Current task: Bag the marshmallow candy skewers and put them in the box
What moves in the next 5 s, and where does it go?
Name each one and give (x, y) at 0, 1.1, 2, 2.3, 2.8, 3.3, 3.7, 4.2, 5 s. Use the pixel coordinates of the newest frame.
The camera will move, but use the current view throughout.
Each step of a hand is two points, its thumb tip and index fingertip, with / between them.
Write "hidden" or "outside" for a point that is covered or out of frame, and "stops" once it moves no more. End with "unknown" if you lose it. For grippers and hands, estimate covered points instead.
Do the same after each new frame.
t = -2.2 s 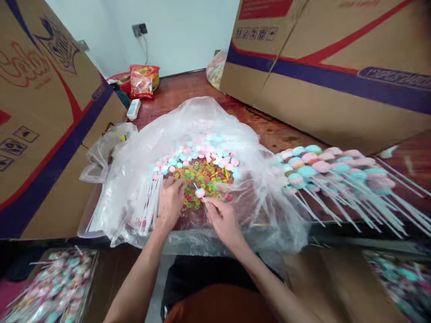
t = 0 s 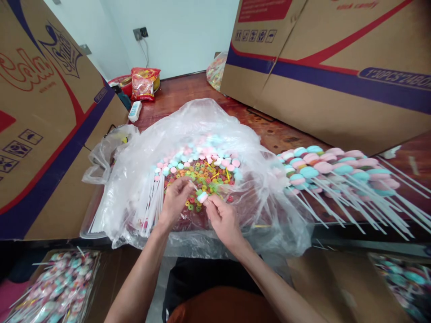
left hand: (192, 183)/(192, 180) (171, 163)/(177, 159) (175, 169)/(180, 162) (183, 185)/(190, 180) (183, 181)/(187, 178) (184, 181)/(191, 175) (188, 183)/(187, 179) (187, 185)/(187, 177) (189, 190)/(196, 183)

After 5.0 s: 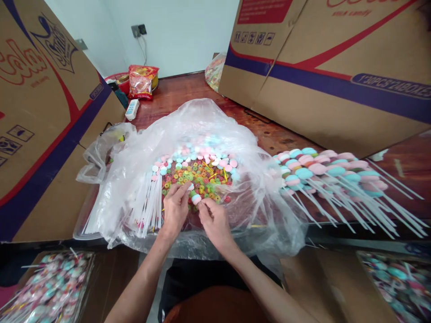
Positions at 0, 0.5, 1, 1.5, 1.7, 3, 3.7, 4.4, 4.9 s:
white skewer stick with marshmallow: (196, 199) (210, 193) (211, 196) (203, 198) (204, 197) (204, 199) (201, 200) (202, 203) (206, 197)
green gummy ring: (193, 194) (208, 189) (208, 190) (201, 192) (200, 192) (201, 193) (198, 195) (202, 199) (204, 193)
pink and blue marshmallow: (191, 187) (206, 184) (205, 186) (197, 188) (197, 187) (198, 189) (193, 189) (202, 195) (202, 188)
orange gummy ring: hidden hidden hidden (188, 178) (188, 180) (191, 181) (190, 181) (199, 191) (199, 184)
left hand: (187, 190)/(193, 183) (190, 181)/(194, 177) (190, 182)/(196, 179) (190, 178)/(189, 178) (192, 180)/(191, 181) (192, 184)/(194, 180) (191, 179)/(191, 178) (202, 188)/(197, 184) (178, 164)/(179, 163)
right hand: (199, 203)/(199, 214) (213, 199)/(212, 208) (215, 200)/(213, 209) (207, 202)/(209, 214) (206, 202)/(207, 213) (208, 203)/(209, 213) (205, 205)/(206, 216) (205, 205)/(204, 215) (209, 201)/(210, 215)

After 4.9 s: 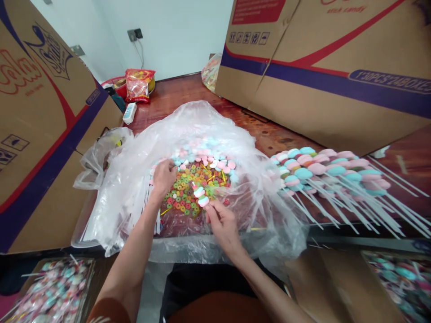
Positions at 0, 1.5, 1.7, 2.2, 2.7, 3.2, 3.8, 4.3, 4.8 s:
white skewer stick with marshmallow: (203, 201) (204, 198) (207, 198) (206, 199) (206, 200) (202, 211) (201, 210) (203, 209) (203, 207)
green gummy ring: (201, 196) (201, 194) (205, 193) (204, 193) (203, 195) (198, 207) (198, 205) (200, 204) (201, 203)
pink and blue marshmallow: (199, 192) (199, 189) (203, 188) (202, 189) (201, 189) (194, 202) (195, 201) (198, 200) (200, 198)
orange gummy ring: (197, 188) (197, 184) hidden hidden hidden (190, 198) (191, 196) (196, 197) (198, 195)
left hand: (176, 167)/(177, 166) (179, 178)/(185, 176) (188, 197)/(198, 195) (187, 190)/(185, 189) (192, 201)/(199, 195) (184, 192)/(183, 185) (185, 193)/(189, 186) (190, 195)/(194, 190) (194, 193)/(191, 187)
right hand: (207, 205)/(208, 219) (207, 204)/(208, 217) (209, 203)/(210, 217) (209, 204)/(210, 217) (208, 205)/(210, 217) (207, 217)/(207, 228) (206, 214)/(209, 226) (207, 213)/(208, 224) (209, 210)/(204, 218)

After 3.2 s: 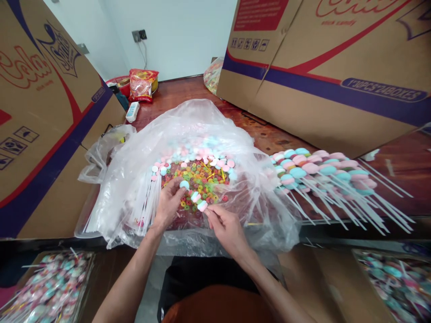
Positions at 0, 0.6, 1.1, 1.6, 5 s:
blue and white marshmallow: (185, 185) (188, 186) (195, 189) (197, 187) hidden
left hand: (186, 188)/(184, 181) (187, 189)/(190, 182) (191, 190)/(195, 186) (195, 189)/(192, 183) unknown
right hand: (207, 210)/(207, 222) (206, 208)/(208, 219) (207, 207)/(208, 218) (209, 205)/(204, 211) (297, 258)/(294, 243)

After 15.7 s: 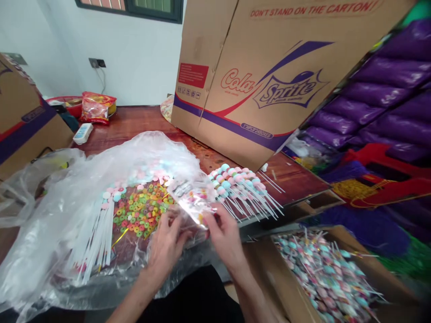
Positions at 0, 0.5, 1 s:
stack of printed clear candy bags: (192, 200) (196, 201) (171, 197)
left hand: (186, 230)/(187, 219) (183, 216)/(187, 217) (166, 211)/(170, 207)

